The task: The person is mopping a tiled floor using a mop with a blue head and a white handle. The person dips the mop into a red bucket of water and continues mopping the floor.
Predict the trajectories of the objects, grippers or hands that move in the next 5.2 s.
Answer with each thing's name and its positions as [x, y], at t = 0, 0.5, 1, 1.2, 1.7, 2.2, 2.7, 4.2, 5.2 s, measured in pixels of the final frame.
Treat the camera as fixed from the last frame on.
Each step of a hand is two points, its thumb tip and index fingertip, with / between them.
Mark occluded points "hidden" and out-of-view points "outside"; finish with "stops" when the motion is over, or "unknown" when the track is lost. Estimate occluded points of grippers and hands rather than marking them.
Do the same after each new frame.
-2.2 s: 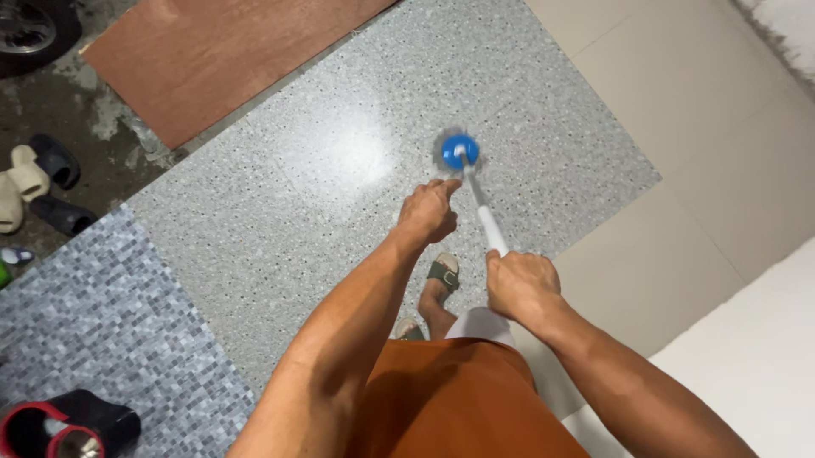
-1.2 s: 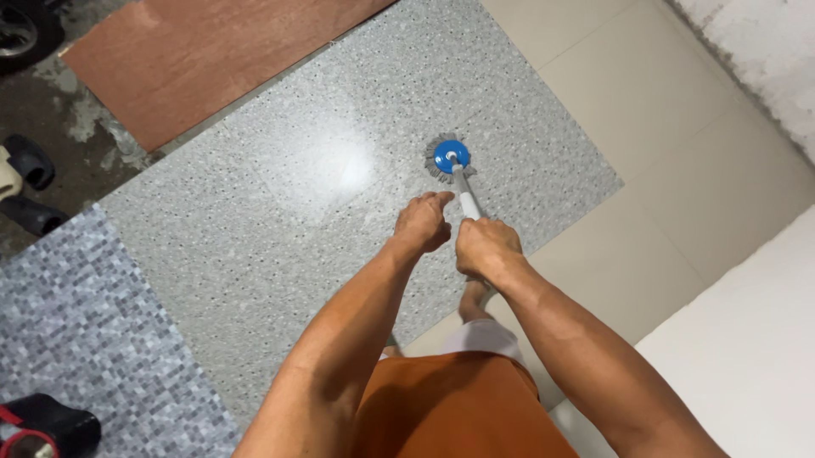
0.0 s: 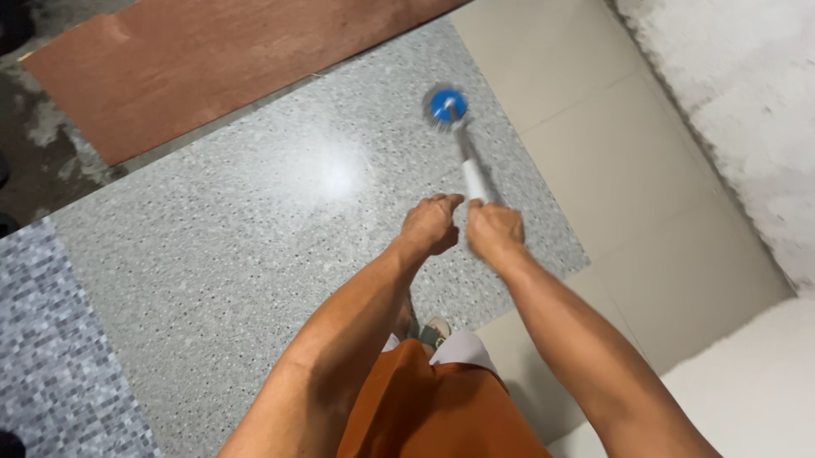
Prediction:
mop with blue head and white handle: [469, 160] [478, 189] [541, 189] [561, 204] [558, 196] [525, 138] [509, 73] [470, 76] [408, 102]
left hand: [448, 229]/[459, 197] [453, 200]/[465, 169] [504, 215]/[512, 184] [533, 222]/[538, 188] [523, 221]/[526, 188] [505, 189]/[510, 160] [494, 145]/[501, 124] [476, 129]/[470, 102] [432, 162]/[423, 136]
right hand: [480, 224]/[481, 214] [507, 254]/[502, 239] [573, 258]/[567, 242] [597, 274]/[586, 258] [598, 262]/[588, 246] [551, 202]/[549, 191] [532, 142]/[528, 127] [522, 124]/[510, 115] [460, 135]/[459, 133]

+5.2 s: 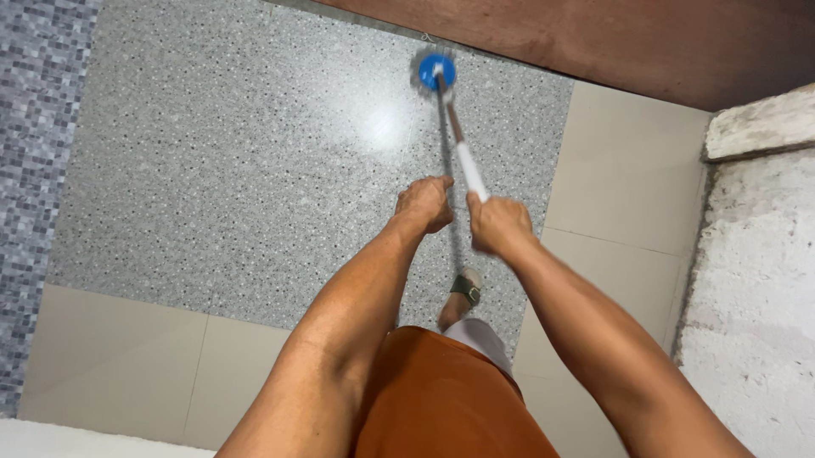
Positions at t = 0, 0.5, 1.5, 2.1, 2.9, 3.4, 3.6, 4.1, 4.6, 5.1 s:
mop with blue head and white handle: [461, 145] [436, 205] [433, 183] [397, 182] [338, 159] [333, 93] [313, 137] [260, 82] [229, 83] [244, 141]
left hand: [437, 210]/[450, 181] [430, 216]/[434, 191] [440, 272]/[433, 235] [384, 235]/[379, 199] [340, 192]/[349, 156] [319, 163]/[324, 125] [313, 159]/[317, 123] [249, 177]/[257, 149] [227, 175]/[236, 146] [269, 184]/[271, 176]
right hand: [477, 209]/[480, 205] [459, 278]/[463, 271] [466, 246]/[461, 226] [436, 245]/[430, 223] [375, 219]/[374, 197] [359, 155]/[365, 144] [345, 186]/[355, 185] [292, 150]/[301, 139] [272, 142]/[284, 134] [295, 224]/[295, 198]

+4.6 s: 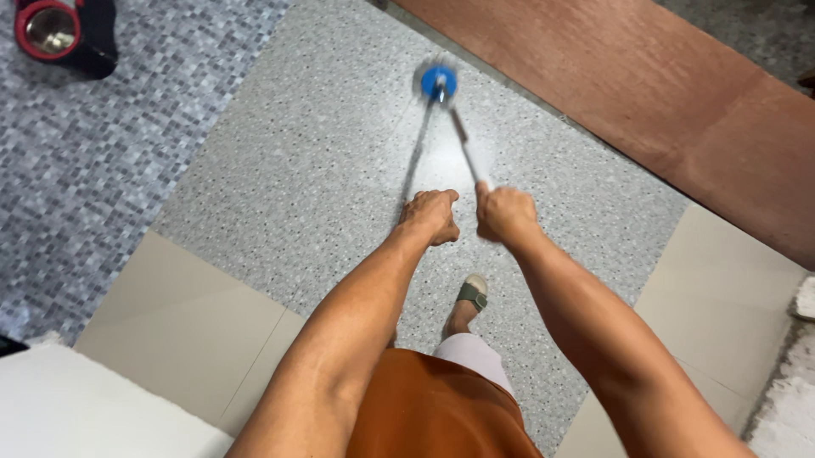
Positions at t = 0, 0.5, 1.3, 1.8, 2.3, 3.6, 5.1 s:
mop with blue head and white handle: [465, 144] [468, 202] [451, 300] [447, 273] [454, 285] [556, 360] [628, 438]
left hand: [443, 227]/[452, 200] [467, 242]/[463, 232] [451, 358]/[448, 339] [420, 338]/[424, 324] [417, 336]/[424, 325] [501, 394]/[511, 384] [573, 455]/[577, 449]
right hand: [485, 207]/[489, 200] [493, 292]/[494, 266] [461, 351]/[479, 325] [452, 353]/[471, 332] [447, 351]/[468, 334] [547, 442]/[562, 430] outside

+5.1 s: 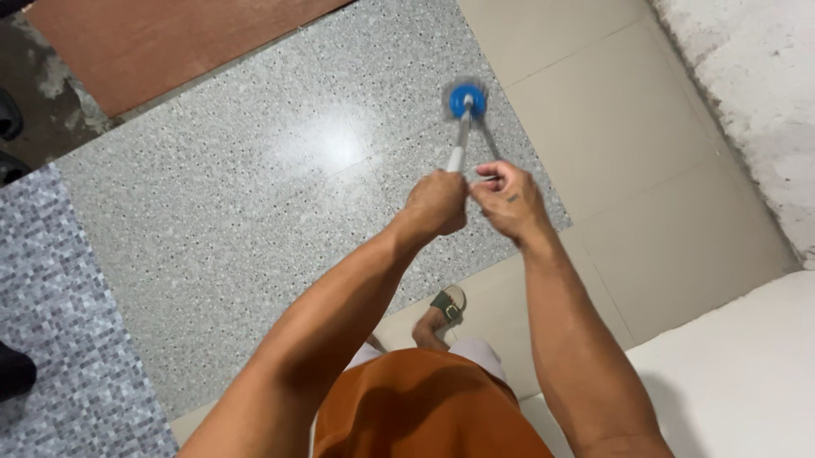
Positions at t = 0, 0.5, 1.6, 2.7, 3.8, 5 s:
mop with blue head and white handle: [460, 148] [482, 107] [533, 56] [664, 87] [720, 91] [800, 208]
left hand: [445, 204]/[452, 197] [474, 160]/[472, 164] [499, 112]/[515, 103] [613, 133]/[627, 128] [665, 148]/[679, 140] [745, 257]/[755, 250]
right hand: [472, 188]/[480, 173] [512, 148]/[522, 137] [555, 73]/[564, 67] [711, 92]/[713, 86] [772, 98]/[771, 97] outside

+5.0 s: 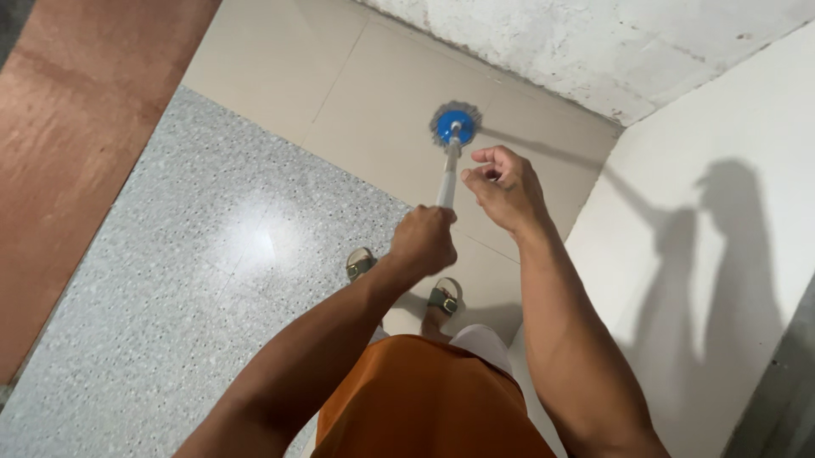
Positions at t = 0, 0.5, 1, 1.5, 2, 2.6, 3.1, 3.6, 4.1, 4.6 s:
mop with blue head and white handle: [450, 173] [464, 186] [456, 206] [477, 227] [476, 261] [428, 274] [378, 239] [329, 304] [331, 435] [301, 433]
left hand: [438, 238]/[449, 221] [458, 253]/[462, 245] [470, 251]/[467, 237] [487, 273]/[493, 287] [477, 243]/[475, 243] [416, 246]/[408, 246] [393, 277]/[384, 276] [360, 320]/[358, 316] [319, 371]/[327, 362] [291, 401]/[303, 389]
right hand: [463, 173]/[472, 159] [465, 198]/[475, 183] [454, 285]/[458, 251] [477, 274]/[476, 266] [488, 302]/[502, 275] [462, 316]/[468, 289] [425, 285]/[423, 260] [391, 340]/[382, 319] [370, 457]/[364, 428] [361, 449]/[346, 427]

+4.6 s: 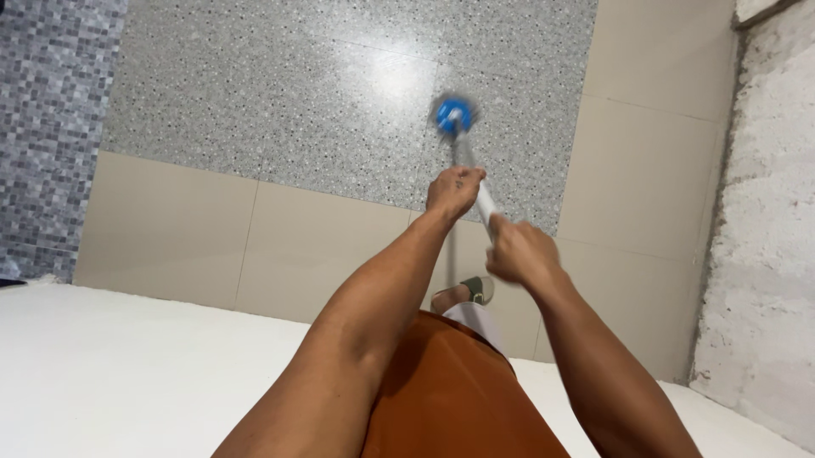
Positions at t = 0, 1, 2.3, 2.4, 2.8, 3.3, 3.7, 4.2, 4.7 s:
mop with blue head and white handle: [481, 191] [428, 148] [332, 200] [317, 181] [252, 198] [222, 166] [215, 117] [158, 115] [117, 119]
left hand: [483, 170]/[473, 176] [443, 157]/[441, 164] [362, 185]/[369, 192] [344, 184]/[351, 192] [291, 181]/[305, 192] [248, 172]/[267, 183] [231, 145]/[249, 158] [179, 107]/[210, 126] [112, 111]/[146, 126]
right hand: [496, 253]/[499, 231] [483, 205]/[468, 185] [419, 231]/[388, 217] [399, 217]/[372, 204] [327, 225]/[309, 211] [296, 195]/[283, 177] [274, 142]/[270, 124] [237, 132]/[239, 117] [178, 138]/[182, 124]

